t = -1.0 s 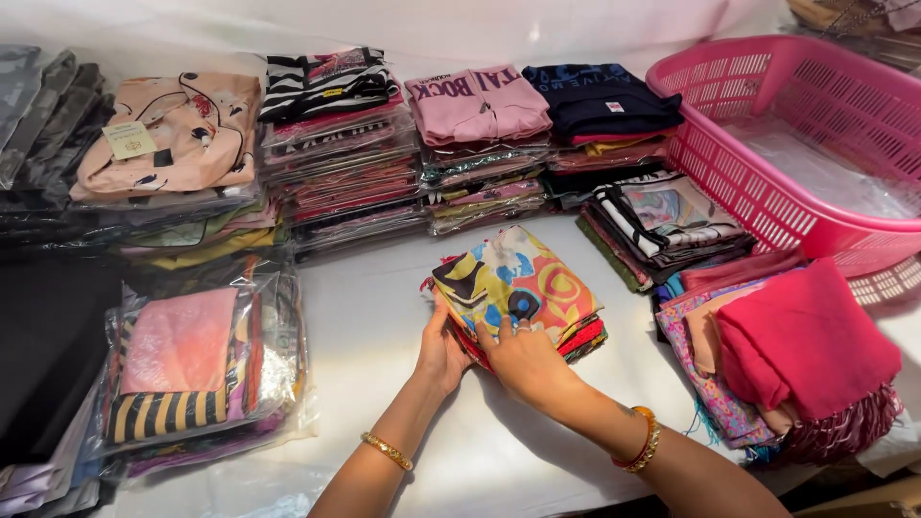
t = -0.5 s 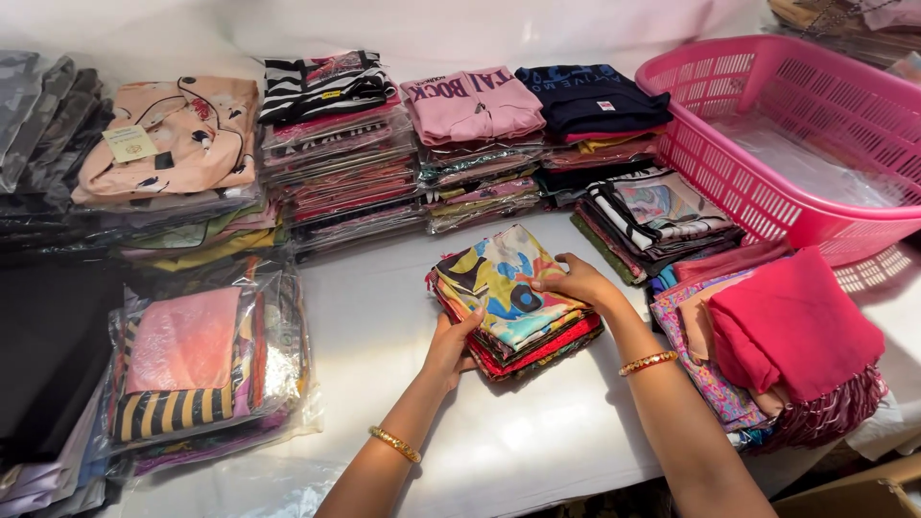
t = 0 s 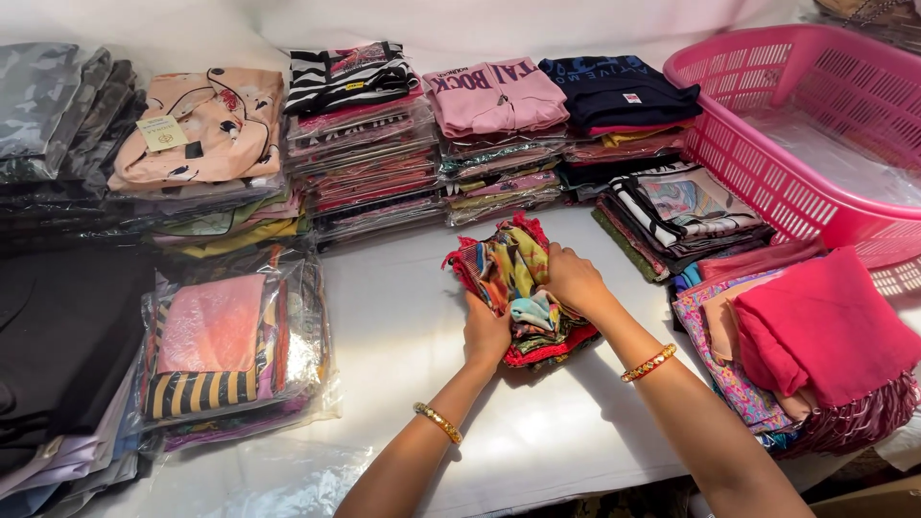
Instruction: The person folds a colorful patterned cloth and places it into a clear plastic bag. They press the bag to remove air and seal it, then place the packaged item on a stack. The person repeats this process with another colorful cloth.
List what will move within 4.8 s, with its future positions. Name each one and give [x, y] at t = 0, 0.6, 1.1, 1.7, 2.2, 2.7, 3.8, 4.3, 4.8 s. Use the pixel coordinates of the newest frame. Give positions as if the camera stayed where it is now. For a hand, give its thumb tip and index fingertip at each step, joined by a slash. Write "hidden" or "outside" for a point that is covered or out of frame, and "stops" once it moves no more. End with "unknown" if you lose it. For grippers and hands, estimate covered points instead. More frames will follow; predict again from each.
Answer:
stack of colorful patterned cloths: [521, 292] [534, 288] [532, 290] [524, 281] [566, 248] [590, 230] [576, 236] [568, 309] [540, 349]
clear plastic bag: [262, 483] [262, 483] [262, 483] outside [441, 353] [443, 319] [427, 316] [411, 325] [394, 325]
left hand: [511, 304]/[481, 293] [518, 312]/[519, 288] [453, 336]/[469, 307] [342, 478]/[344, 467] [418, 263]/[437, 239] [495, 356]/[466, 307] [511, 334]/[504, 322] [495, 309]/[494, 308] [482, 292]/[474, 293]
right hand: [537, 286]/[554, 256] [513, 319]/[537, 249] [527, 315]/[539, 264] [526, 308]/[538, 263] [555, 274]/[564, 250] [570, 255]/[588, 241] [562, 266]/[578, 232] [577, 342]/[583, 284] [567, 383]/[536, 319]

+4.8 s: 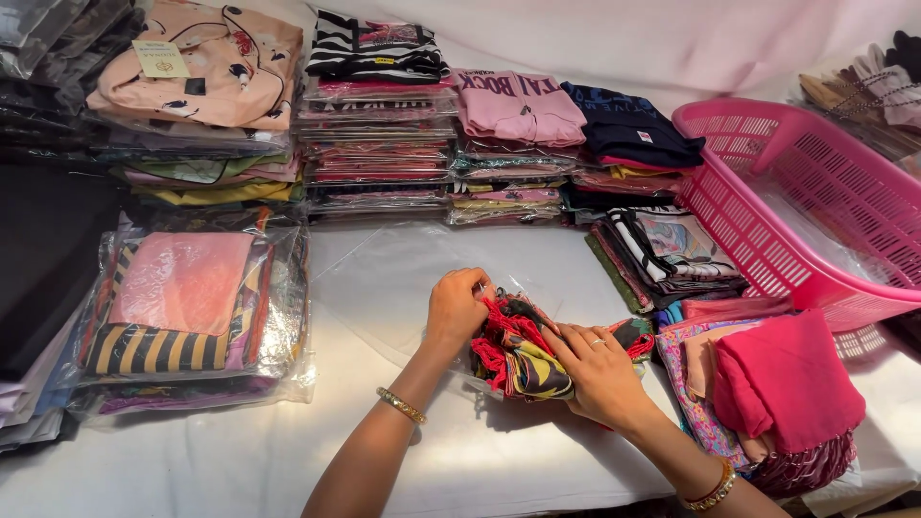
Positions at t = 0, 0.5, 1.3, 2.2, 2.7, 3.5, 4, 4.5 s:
stack of colorful patterned cloths: [544, 353] [570, 345] [569, 339] [550, 337] [553, 338] [546, 337] [540, 322] [541, 312]
clear plastic bag: [417, 305] [425, 312] [419, 284] [434, 273] [432, 271] [440, 273] stops
left hand: [491, 288]/[483, 289] [521, 295]/[524, 290] [524, 299]/[526, 292] [522, 307]/[530, 291] [522, 308]/[537, 282] [538, 352]/[558, 327] [564, 375]/[600, 360] [565, 364]/[579, 339]
right hand: [563, 389]/[546, 323] [548, 363]/[566, 298] [532, 397]/[528, 346] [517, 348]/[507, 333] [528, 323]/[525, 304] [569, 305]/[574, 283] [584, 333]/[589, 310] [579, 338]/[573, 281]

